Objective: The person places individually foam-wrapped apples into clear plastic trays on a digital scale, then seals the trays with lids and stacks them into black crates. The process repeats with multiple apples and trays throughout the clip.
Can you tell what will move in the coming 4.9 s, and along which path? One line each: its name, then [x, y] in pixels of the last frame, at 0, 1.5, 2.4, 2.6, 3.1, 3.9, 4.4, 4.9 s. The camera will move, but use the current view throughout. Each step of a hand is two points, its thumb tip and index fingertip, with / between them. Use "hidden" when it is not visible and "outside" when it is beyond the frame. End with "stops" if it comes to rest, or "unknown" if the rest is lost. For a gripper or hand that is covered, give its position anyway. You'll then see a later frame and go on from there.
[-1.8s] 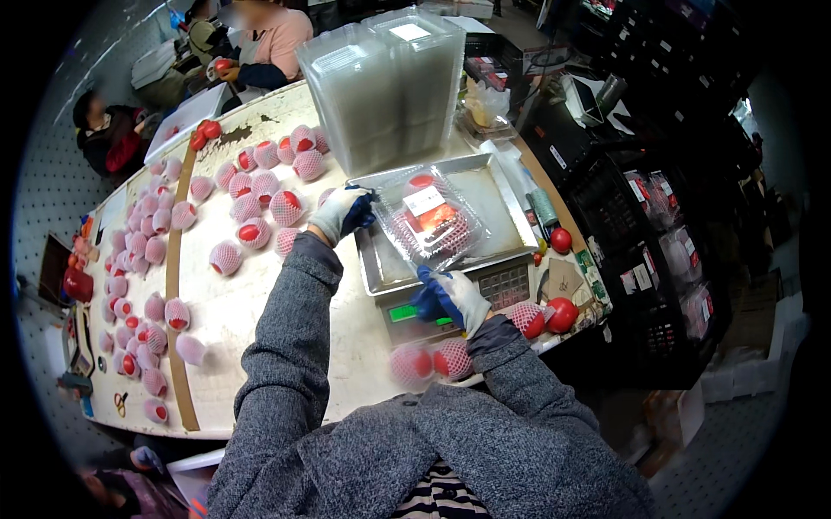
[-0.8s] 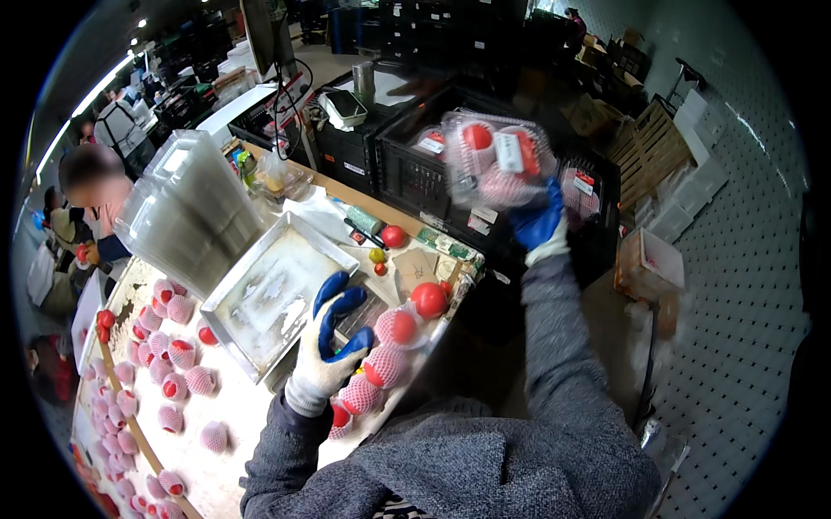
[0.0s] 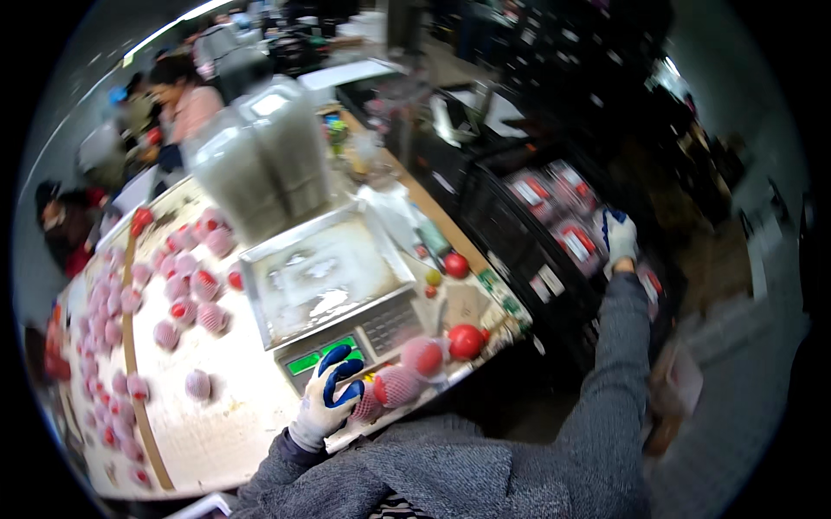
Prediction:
clear plastic clamshell tray with label: [580, 243] [598, 248] stops
clear plastic clamshell tray with label: hidden [261, 60] [316, 276] stops
red apple in pink foam net: [199, 385] [199, 385] [208, 331] [256, 284] [294, 305] [302, 292] [305, 294] [310, 293]
red apple in pink foam net: [212, 318] [212, 318] [212, 318] [212, 318] [218, 294] [298, 262] stops
red apple in pink foam net: [235, 279] [235, 279] [235, 279] [235, 279] [235, 279] [248, 256] [236, 254] [286, 287]
left hand: [361, 391]/[357, 367] [294, 441]/[282, 440] [227, 336]/[216, 319] [246, 323]/[233, 289] [231, 296]/[215, 284] [260, 266]/[251, 247] [250, 258]/[226, 243] [293, 302]/[271, 271]
right hand: [606, 214]/[608, 218] [309, 81]/[312, 80] [260, 363]/[242, 296] [272, 311]/[269, 255] [308, 315]/[310, 276] [309, 307]/[326, 258] [312, 305]/[325, 256] [324, 295]/[336, 254]

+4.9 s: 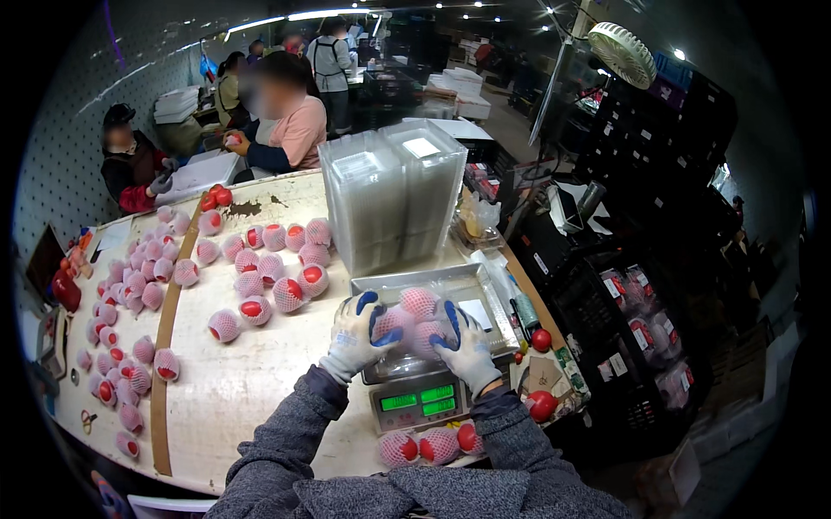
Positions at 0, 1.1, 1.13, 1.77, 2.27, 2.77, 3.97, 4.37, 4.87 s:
clear plastic clamshell tray with label: [653, 337] [653, 337] [653, 337] [653, 337] [653, 337] [653, 337] [653, 337] [651, 340] [707, 359]
clear plastic clamshell tray with label: [422, 327] [421, 312] [421, 313] [427, 315] [607, 363] [649, 387] [665, 397] [662, 397] [730, 378]
black plastic crate: [636, 340] [636, 340] [636, 340] [636, 340] [636, 340] [636, 340] [634, 351] [623, 352] [667, 356]
left hand: [396, 343]/[382, 308] [366, 284]/[354, 275] [364, 280]/[352, 277] [375, 302]/[378, 305] [537, 404]/[557, 364] [502, 433]/[516, 411] [645, 457]/[653, 437] [656, 446]/[658, 444] [732, 418]/[733, 401]
right hand: [429, 344]/[447, 308] [450, 346]/[458, 337] [440, 351]/[451, 349] [452, 354]/[439, 357] [610, 402]/[620, 381] [661, 411]/[665, 399] [691, 415]/[687, 411] [657, 415]/[646, 407] [734, 358]/[726, 356]

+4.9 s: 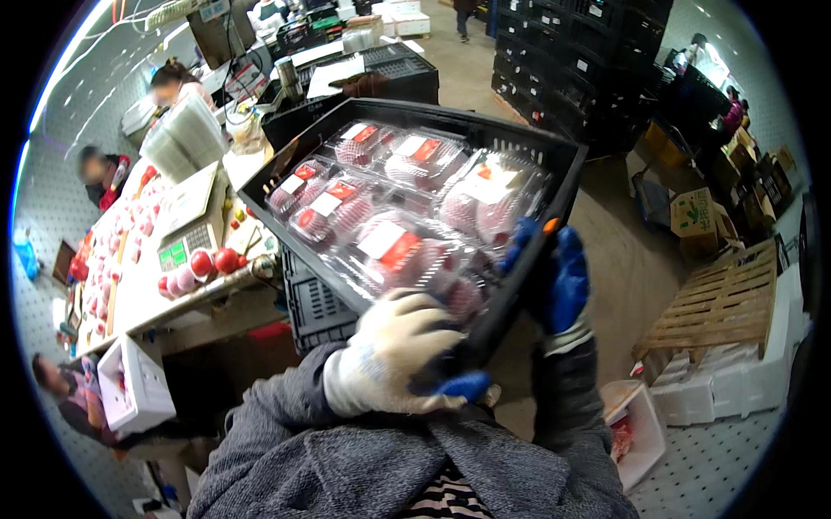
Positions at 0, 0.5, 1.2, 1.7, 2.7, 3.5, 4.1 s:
clear plastic clamshell tray with label: [327, 208] [488, 310] [600, 256] [641, 221] [561, 107] [491, 57] [501, 69]
clear plastic clamshell tray with label: [405, 263] [589, 307] [664, 254] [685, 216] [590, 91] [523, 51] [540, 66]
black plastic crate: [409, 221] [491, 267] [579, 233] [613, 212] [537, 102] [482, 55] [499, 73]
left hand: [456, 395]/[459, 342] [354, 267]/[350, 261] [518, 204]/[512, 201] [575, 190]/[571, 188] [510, 105]/[505, 103] [434, 49]/[431, 49] [438, 60]/[433, 62]
right hand: [566, 236]/[532, 227] [640, 245]/[631, 247] [685, 221]/[680, 224] [690, 187]/[690, 194] [587, 67]/[582, 70] [528, 30]/[526, 32] [549, 45]/[546, 48]

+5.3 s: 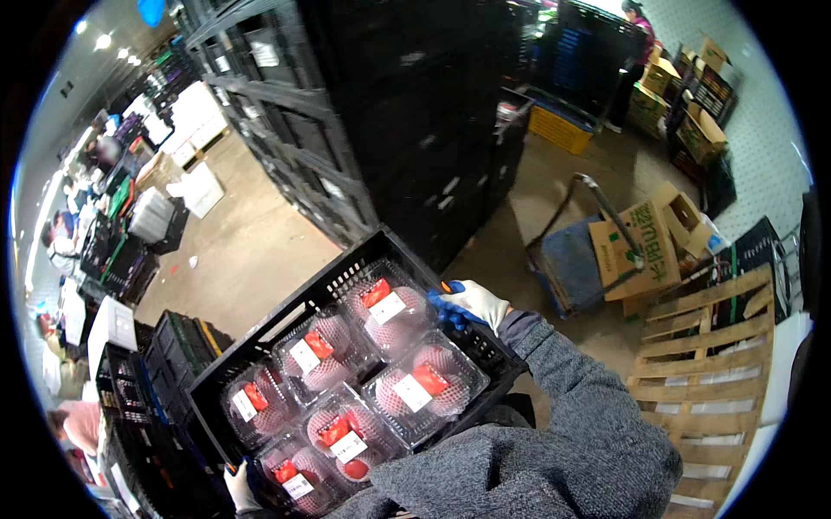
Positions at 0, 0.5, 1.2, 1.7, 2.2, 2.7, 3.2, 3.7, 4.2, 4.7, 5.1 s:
clear plastic clamshell tray with label: [345, 437] [532, 367] [607, 203] [607, 176] [569, 107] [461, 89] [461, 81] stops
clear plastic clamshell tray with label: [423, 387] [593, 361] [665, 244] [656, 203] [603, 151] [451, 142] [523, 91] stops
black plastic crate: [353, 376] [502, 316] [617, 202] [615, 180] [558, 143] [446, 132] [488, 103] stops
blue platform cart with metal handle: [571, 266] [571, 266] [571, 266] [571, 266] [571, 266] [571, 266] [571, 266] [606, 262] [617, 270] [613, 299] [618, 236]
left hand: [243, 460]/[240, 458] [347, 332]/[345, 326] [547, 118]/[550, 116] [559, 99]/[559, 98] [499, 71]/[487, 67] [361, 72]/[353, 70] [508, 38]/[515, 27] [560, 68]/[568, 57] [523, 118]/[522, 86] [514, 114]/[513, 85] [513, 135]/[502, 107]
right hand: [434, 296]/[435, 304] [649, 295]/[643, 306] [705, 282]/[703, 276] [707, 256]/[705, 256] [642, 165]/[641, 164] [535, 104]/[547, 110] [559, 146]/[561, 141] [633, 305]/[631, 305] [655, 340]/[652, 344] [697, 380]/[698, 383] [629, 231]/[629, 228]

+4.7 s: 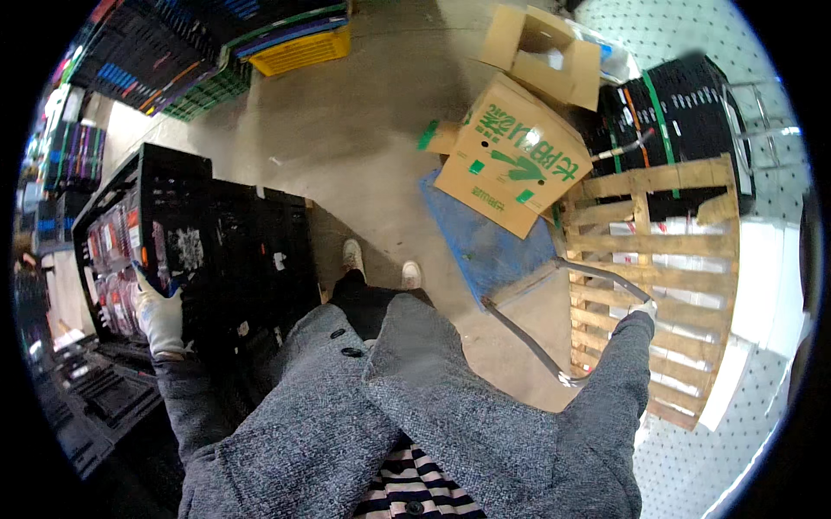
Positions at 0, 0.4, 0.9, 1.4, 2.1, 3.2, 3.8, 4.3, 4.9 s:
clear plastic clamshell tray with label: [117, 302] [117, 302] [117, 302] [122, 301] [92, 305] [99, 286] [100, 298] hidden hidden
clear plastic clamshell tray with label: [139, 301] [139, 301] [139, 301] [163, 226] [122, 243] [140, 228] [140, 230] hidden hidden
black plastic crate: [143, 253] [143, 253] [143, 253] [148, 271] [120, 277] [145, 259] [134, 253] [134, 253] hidden
blue platform cart with metal handle: [487, 240] [513, 292] stops
left hand: [171, 289]/[131, 265] [198, 344]/[158, 337] [218, 346]/[210, 355] [202, 347]/[202, 351] [147, 293]/[126, 322] [185, 297]/[163, 292] [224, 323]/[209, 363] [404, 335]/[412, 356] [474, 388]/[488, 387]
right hand: [641, 301]/[644, 299] [454, 170]/[453, 157] [124, 160]/[123, 145] [131, 202]/[133, 209] [114, 215]/[117, 217] [122, 203]/[127, 199] [188, 135]/[183, 134] [286, 250]/[285, 249] [329, 352]/[325, 345]

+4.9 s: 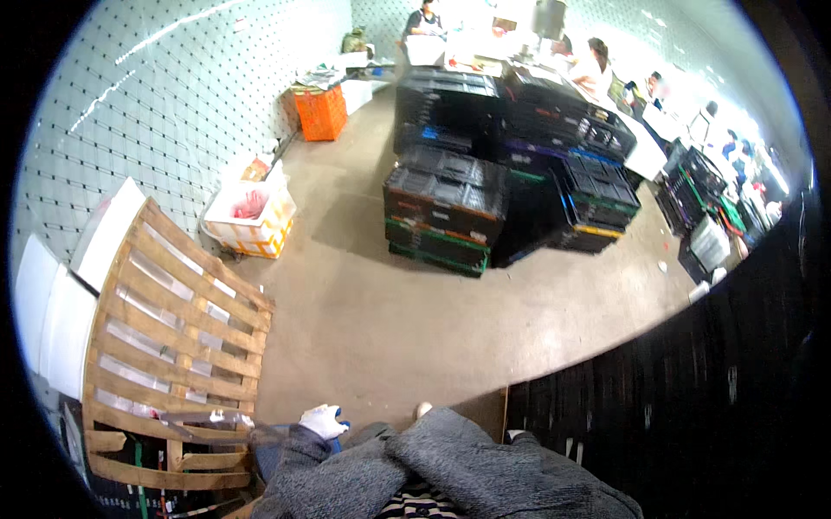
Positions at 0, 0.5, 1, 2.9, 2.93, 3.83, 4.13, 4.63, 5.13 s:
black folding plastic crate: [448, 184] [448, 184] [454, 188] [446, 59] [446, 60] [449, 66] [442, 58] [451, 50] [462, 87]
left hand: [348, 426]/[337, 411] [314, 310]/[307, 306] [329, 174]/[330, 167] [421, 72]/[426, 73] [422, 69]/[427, 69] [415, 50]/[425, 45] [407, 64]/[414, 68] [410, 59]/[409, 65] [418, 54]/[427, 51]
right hand: [496, 437]/[500, 438] [425, 291]/[431, 293] [444, 233]/[446, 237] [470, 102]/[475, 107] [471, 103]/[476, 107] [454, 78]/[463, 88] [471, 108]/[485, 111] [519, 92]/[533, 89] [514, 84]/[531, 78]

